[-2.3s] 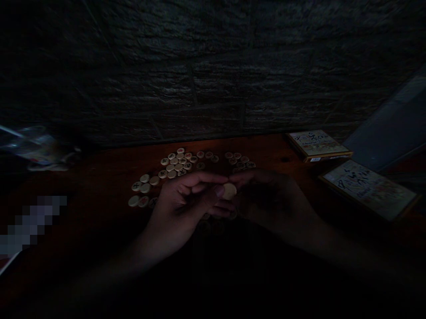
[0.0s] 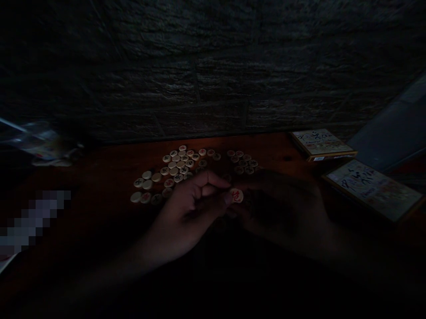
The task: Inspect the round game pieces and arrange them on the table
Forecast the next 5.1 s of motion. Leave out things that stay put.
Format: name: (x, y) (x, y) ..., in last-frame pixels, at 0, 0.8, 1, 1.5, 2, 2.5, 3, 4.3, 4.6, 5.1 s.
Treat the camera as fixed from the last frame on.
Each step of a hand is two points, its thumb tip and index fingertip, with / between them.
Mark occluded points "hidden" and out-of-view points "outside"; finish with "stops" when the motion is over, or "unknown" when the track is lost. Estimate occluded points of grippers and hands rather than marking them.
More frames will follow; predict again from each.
round wooden game piece with red character: (236, 196) (227, 178) stops
left hand: (237, 194)/(234, 194) (219, 179)/(223, 185) (218, 179)/(223, 185) (219, 180)/(223, 185) (219, 180)/(223, 186) (219, 180)/(223, 186) (210, 169)/(213, 176) (206, 165)/(207, 171) (202, 158)/(202, 166) (203, 165)/(205, 169)
right hand: (238, 208)/(234, 192) (227, 229)/(217, 222) (228, 227)/(217, 223) (228, 233)/(216, 233) (232, 231)/(215, 235) (231, 231)/(215, 235) (241, 196)/(236, 196) (233, 216)/(224, 211) (243, 184)/(235, 182) (248, 174)/(240, 172)

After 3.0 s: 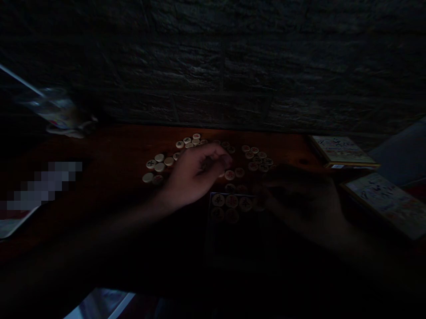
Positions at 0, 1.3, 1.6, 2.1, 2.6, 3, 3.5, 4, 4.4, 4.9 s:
left hand: (228, 160)/(231, 167) (224, 155)/(224, 162) (221, 148)/(220, 156) (220, 155)/(221, 160) (231, 184)/(237, 182) (227, 190)/(236, 184) (228, 190)/(242, 189) (227, 187)/(240, 187) (228, 184)/(240, 183) (226, 189)/(238, 181)
right hand: (259, 191)/(254, 190) (249, 210)/(240, 204) (261, 179)/(253, 176) (265, 171)/(257, 168) (264, 172)/(255, 171) (262, 173)/(254, 173) (262, 175)/(253, 175) stops

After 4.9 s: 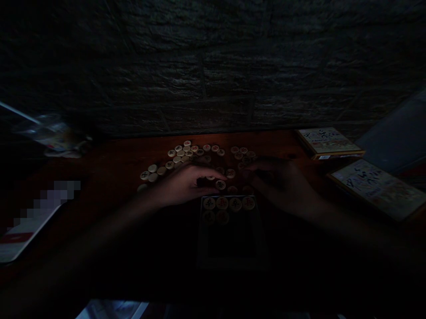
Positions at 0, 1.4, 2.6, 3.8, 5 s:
round wooden game piece with black character: (220, 184) (220, 183) (220, 181) (218, 178) (213, 166)
left hand: (218, 191)/(228, 183) (220, 187)/(229, 183) (219, 185)/(229, 183) (220, 183)/(229, 177) (216, 170)/(222, 157)

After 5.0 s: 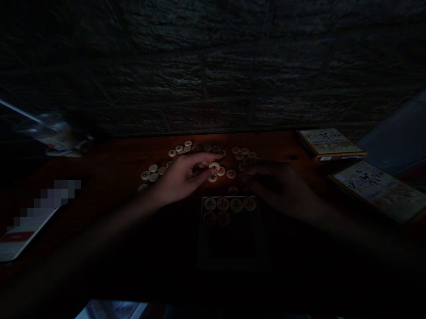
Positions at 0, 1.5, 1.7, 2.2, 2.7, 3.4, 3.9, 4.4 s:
round wooden game piece with black character: (214, 167) (219, 186) (219, 187) (220, 187) (219, 188) (218, 186) stops
left hand: (217, 171)/(223, 157) (218, 184)/(223, 184) (218, 181)/(222, 182) (219, 188)/(224, 183) (218, 191)/(225, 186) (219, 190)/(223, 184) (220, 184)/(223, 179) (195, 147)/(187, 162)
right hand: (246, 180)/(239, 184) (246, 180)/(239, 184) (247, 179)/(239, 184) (246, 179)/(239, 184) (247, 180)/(239, 184) (247, 180)/(239, 184) (247, 180)/(240, 185) (269, 149)/(265, 159)

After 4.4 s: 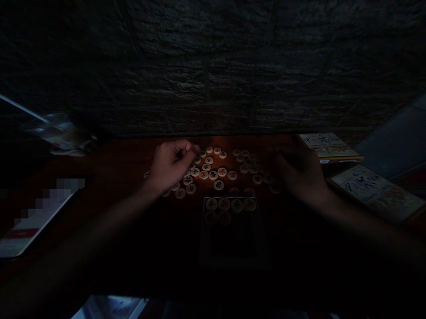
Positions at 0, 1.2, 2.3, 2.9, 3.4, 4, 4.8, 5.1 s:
left hand: (197, 149)/(190, 163) (192, 159)/(182, 167) (199, 161)/(186, 168) (199, 161)/(186, 168) (190, 152)/(180, 160) (192, 147)/(180, 163) (194, 151)/(187, 164) (195, 155)/(193, 163)
right hand: (269, 151)/(265, 161) (263, 156)/(259, 155) (261, 158)/(250, 154) (261, 159)/(251, 155) (262, 158)/(253, 154) (262, 159)/(253, 155) stops

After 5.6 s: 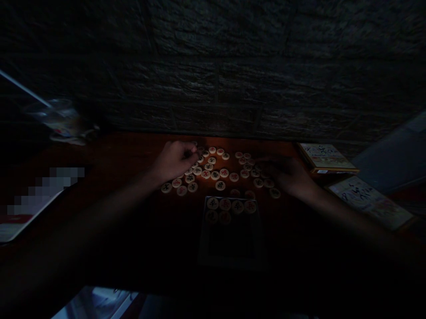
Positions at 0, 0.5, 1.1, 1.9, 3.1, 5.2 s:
right hand: (261, 164)/(253, 162) (261, 164)/(253, 163) (261, 164)/(253, 164) (258, 169)/(249, 162) (250, 181)/(248, 176) (269, 156)/(264, 154)

